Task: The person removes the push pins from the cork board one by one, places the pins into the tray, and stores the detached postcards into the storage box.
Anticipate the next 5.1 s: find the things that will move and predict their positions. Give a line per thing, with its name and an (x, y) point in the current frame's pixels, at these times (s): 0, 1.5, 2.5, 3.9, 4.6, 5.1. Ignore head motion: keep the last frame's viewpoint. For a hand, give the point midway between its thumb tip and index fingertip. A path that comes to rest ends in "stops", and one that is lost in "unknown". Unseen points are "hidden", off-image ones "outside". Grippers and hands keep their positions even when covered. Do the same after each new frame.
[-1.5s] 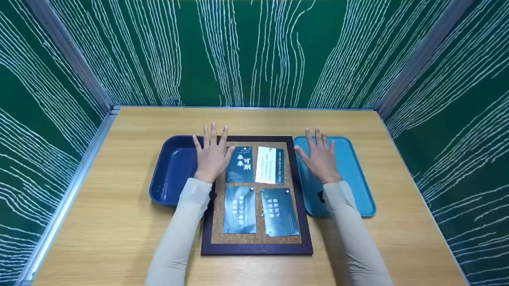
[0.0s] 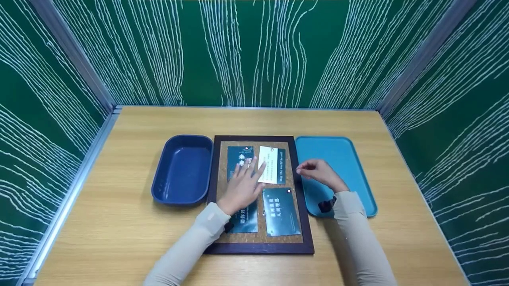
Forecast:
left hand: (275, 171) (293, 211) (292, 212) unknown
right hand: (307, 168) (300, 188) stops

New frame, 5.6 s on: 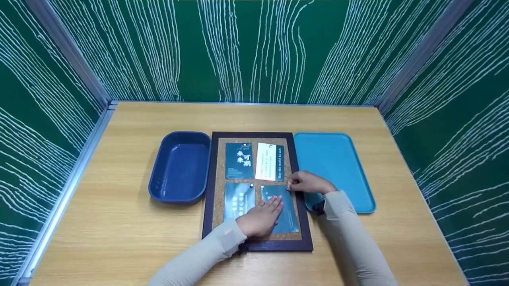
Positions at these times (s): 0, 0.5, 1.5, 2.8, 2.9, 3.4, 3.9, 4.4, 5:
small silver push pin: (288, 188) (288, 187) (290, 182) (307, 169) (309, 167) (316, 164) (322, 164) (325, 163) (327, 162)
right hand: (298, 186) (299, 187) (301, 181) (319, 167) (320, 166) (329, 163) (333, 162) (337, 161) (338, 161)

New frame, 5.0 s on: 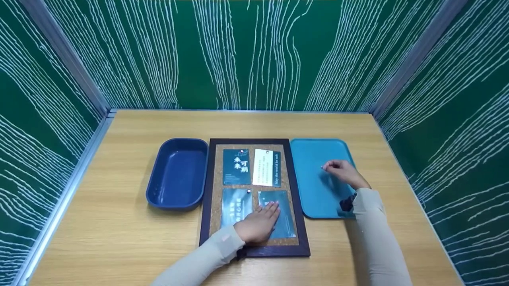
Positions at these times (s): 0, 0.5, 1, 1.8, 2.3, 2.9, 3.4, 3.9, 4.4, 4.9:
small silver push pin: (322, 168) (323, 168) (324, 167) (325, 179) stops
right hand: (334, 166) (335, 166) (336, 166) (335, 166) (327, 168) (312, 174) (303, 183) (301, 187) stops

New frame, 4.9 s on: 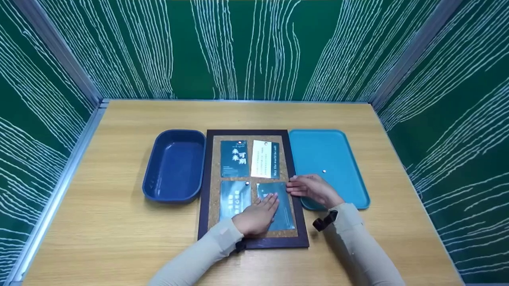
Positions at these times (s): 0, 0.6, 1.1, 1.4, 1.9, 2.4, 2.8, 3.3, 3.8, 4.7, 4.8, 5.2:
right hand: (300, 178) (300, 178) (298, 178) (297, 180) (295, 185) (295, 189) stops

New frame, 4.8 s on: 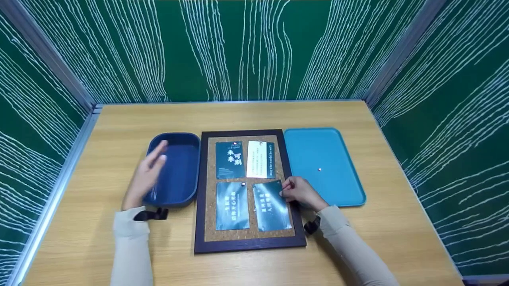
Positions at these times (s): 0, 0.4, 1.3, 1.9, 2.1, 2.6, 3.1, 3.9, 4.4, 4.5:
teal postcard with white text: (271, 206) (271, 206) (271, 206) (270, 205) (269, 203) (259, 186) (234, 167) (195, 160) (183, 164) (182, 165)
left hand: (176, 147) (153, 150) (154, 165) stops
right hand: (292, 190) (292, 190) (292, 191) (291, 188) (289, 184) (281, 168) (258, 152) (222, 146) (209, 150) (209, 151)

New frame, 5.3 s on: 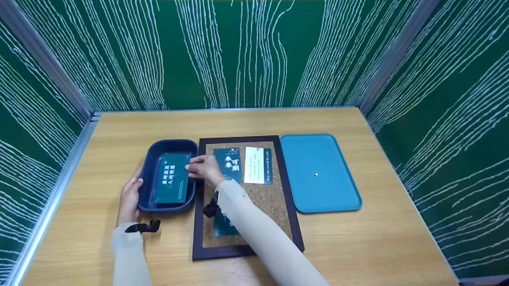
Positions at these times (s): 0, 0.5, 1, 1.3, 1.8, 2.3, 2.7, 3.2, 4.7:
right hand: (197, 164) (194, 164) (193, 165) (194, 164) (195, 166) (198, 165) (206, 163) (217, 163) (248, 179)

